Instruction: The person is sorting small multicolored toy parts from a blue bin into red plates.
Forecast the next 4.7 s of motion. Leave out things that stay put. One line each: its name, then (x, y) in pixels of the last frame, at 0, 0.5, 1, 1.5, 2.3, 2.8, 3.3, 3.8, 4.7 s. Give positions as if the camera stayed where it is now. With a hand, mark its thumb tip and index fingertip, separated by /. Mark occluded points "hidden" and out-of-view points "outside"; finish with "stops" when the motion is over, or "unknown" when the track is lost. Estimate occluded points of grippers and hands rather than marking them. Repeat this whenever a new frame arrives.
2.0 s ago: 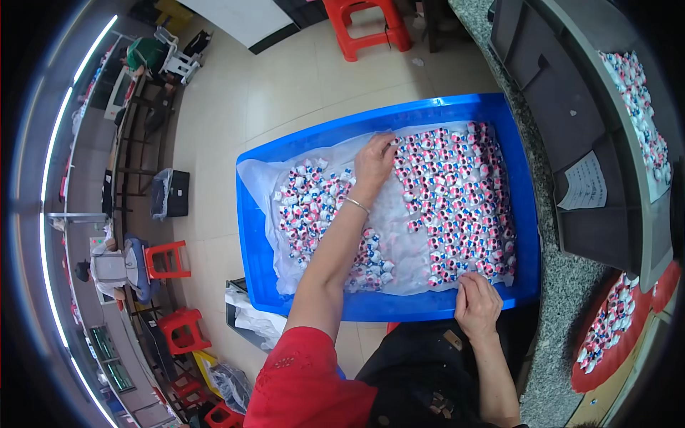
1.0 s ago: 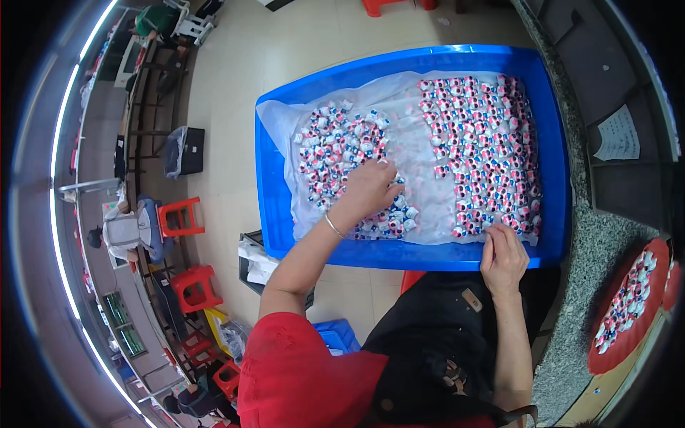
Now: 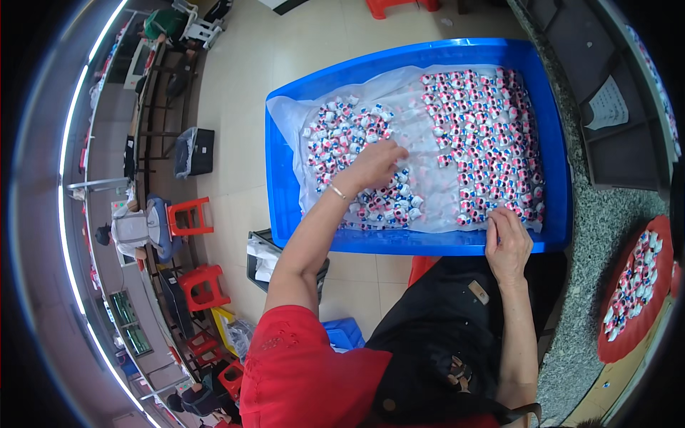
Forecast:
white, pink and blue toy figure: (401, 160) (496, 315) hidden hidden hidden hidden hidden hidden hidden
white, pink and blue toy figure: hidden hidden hidden (400, 172) (447, 159) (446, 159) (446, 159) hidden hidden
white, pink and blue toy figure: hidden hidden hidden hidden hidden hidden (438, 191) (450, 181) (452, 180)
left hand: (394, 165)/(402, 156) (451, 261)/(466, 238) (410, 196)/(411, 191) (398, 182)/(398, 171) (443, 178)/(444, 167) (403, 193)/(410, 189) (439, 202)/(444, 190) (449, 192)/(455, 180) (430, 215)/(440, 204)
right hand: (495, 220)/(495, 214) (490, 323)/(495, 299) unknown

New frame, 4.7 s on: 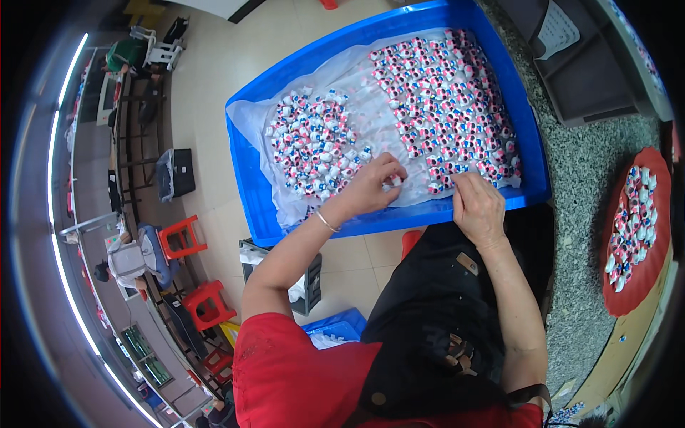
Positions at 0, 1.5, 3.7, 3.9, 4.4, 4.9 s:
white, pink and blue toy figure: (395, 181) (415, 163) hidden hidden hidden hidden
white, pink and blue toy figure: hidden hidden hidden (349, 106) (365, 58) (362, 61)
left hand: (397, 191)/(405, 177) (400, 194)/(405, 187) (351, 179)/(359, 171) (354, 117)/(358, 100) (367, 69)/(365, 62) (336, 94)/(332, 90)

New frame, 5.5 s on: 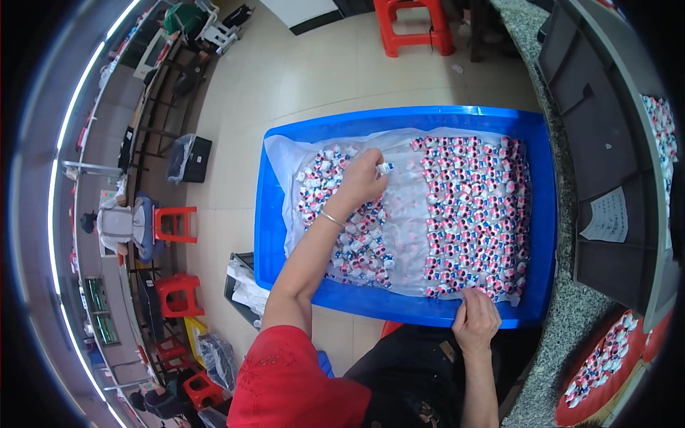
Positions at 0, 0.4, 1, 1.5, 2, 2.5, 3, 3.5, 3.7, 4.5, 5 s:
white, pink and blue toy figure: (384, 168) (411, 154) (416, 155) stops
white, pink and blue toy figure: hidden hidden hidden (386, 192) (413, 168) stops
white, pink and blue toy figure: hidden hidden hidden hidden hidden hidden (385, 199) (402, 197) (410, 187) stops
white, pink and blue toy figure: hidden hidden hidden hidden hidden hidden hidden hidden hidden (385, 198) (414, 198)
left hand: (387, 176)/(382, 164) (412, 158)/(405, 158) (383, 167)/(379, 161) (386, 195)/(385, 187) (416, 173)/(414, 162) (381, 219)/(382, 212) (381, 215)/(385, 212) (408, 205)/(402, 197) (414, 194)/(408, 183) (383, 216)/(385, 210) (418, 207)/(416, 194)

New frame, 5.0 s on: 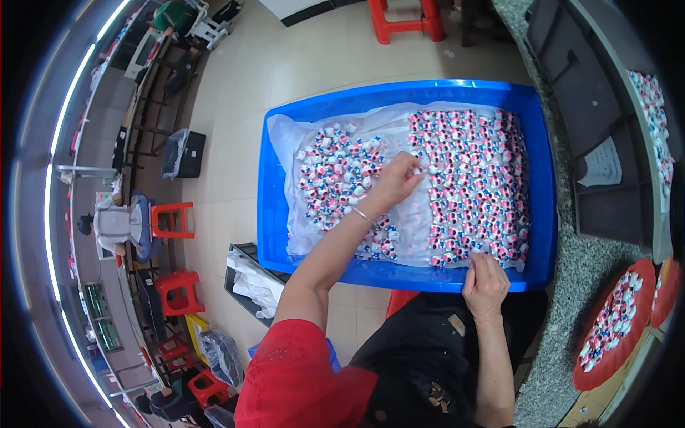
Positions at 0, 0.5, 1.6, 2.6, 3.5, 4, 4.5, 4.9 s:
white, pink and blue toy figure: hidden (373, 142) (405, 188) (424, 179) (424, 179) hidden hidden hidden
white, pink and blue toy figure: hidden hidden hidden (392, 177) (426, 192) hidden hidden hidden
left hand: (421, 180)/(419, 168) (374, 150)/(371, 141) (408, 196)/(410, 185) (394, 186)/(387, 174) (377, 175)/(386, 170) (421, 211)/(420, 198) (365, 221)/(364, 210) (392, 223)/(395, 211)

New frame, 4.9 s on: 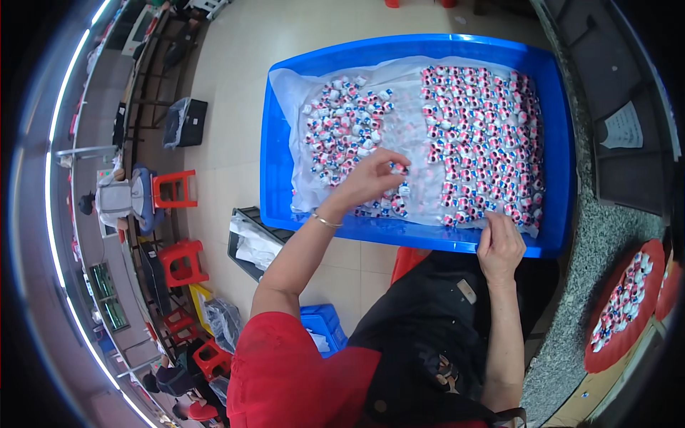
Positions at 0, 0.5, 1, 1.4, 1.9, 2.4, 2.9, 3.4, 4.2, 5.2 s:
white, pink and blue toy figure: (398, 168) (436, 169) (436, 170) hidden hidden hidden hidden hidden hidden hidden
white, pink and blue toy figure: hidden hidden hidden (423, 187) (429, 184) (442, 211) (451, 233) (448, 242) (460, 274) (460, 319)
small blue and white toy part: hidden hidden hidden hidden hidden hidden (466, 236) (464, 250) hidden hidden
left hand: (400, 178)/(403, 166) (434, 183)/(436, 163) (362, 158)/(362, 149) (424, 192)/(433, 184) (429, 192)/(433, 181) (441, 219)/(443, 204) (446, 244)/(454, 228) (445, 254)/(460, 239) (453, 285)/(471, 270) (455, 328)/(475, 315)
right hand: (492, 224)/(489, 215) (491, 223)/(489, 216) (492, 223)/(490, 214) (491, 223)/(488, 215) (490, 222)/(488, 215) (455, 217)/(461, 203) (457, 240)/(459, 227) (460, 253)/(458, 238) (489, 279)/(472, 280) (471, 320)/(467, 321)

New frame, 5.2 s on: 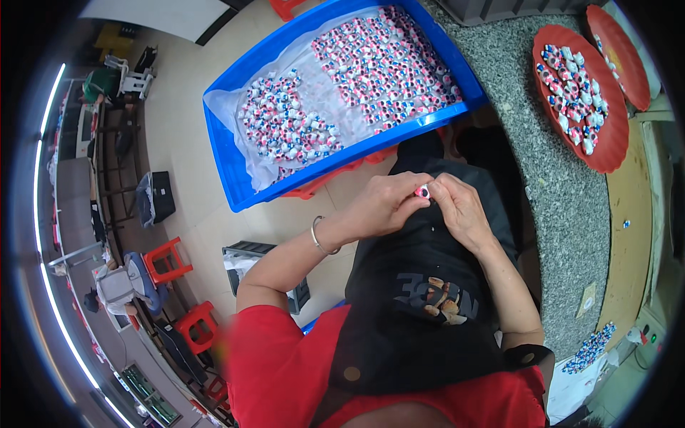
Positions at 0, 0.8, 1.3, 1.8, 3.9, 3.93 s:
white, pink and blue toy figure: (423, 192) (425, 193) (433, 190) (423, 178) (444, 180) (447, 181)
small blue and white toy part: hidden hidden hidden (448, 199) (599, 302) (600, 308)
left hand: (424, 204)/(433, 178) (428, 208)/(436, 186) (433, 198)/(436, 177) (422, 188)/(434, 169) (442, 189)/(454, 174) (442, 189)/(454, 174)
right hand: (432, 184)/(435, 195) (433, 190)/(428, 192) (439, 180)/(441, 193) (449, 178)/(434, 187) (608, 297)/(610, 281) (609, 302)/(611, 288)

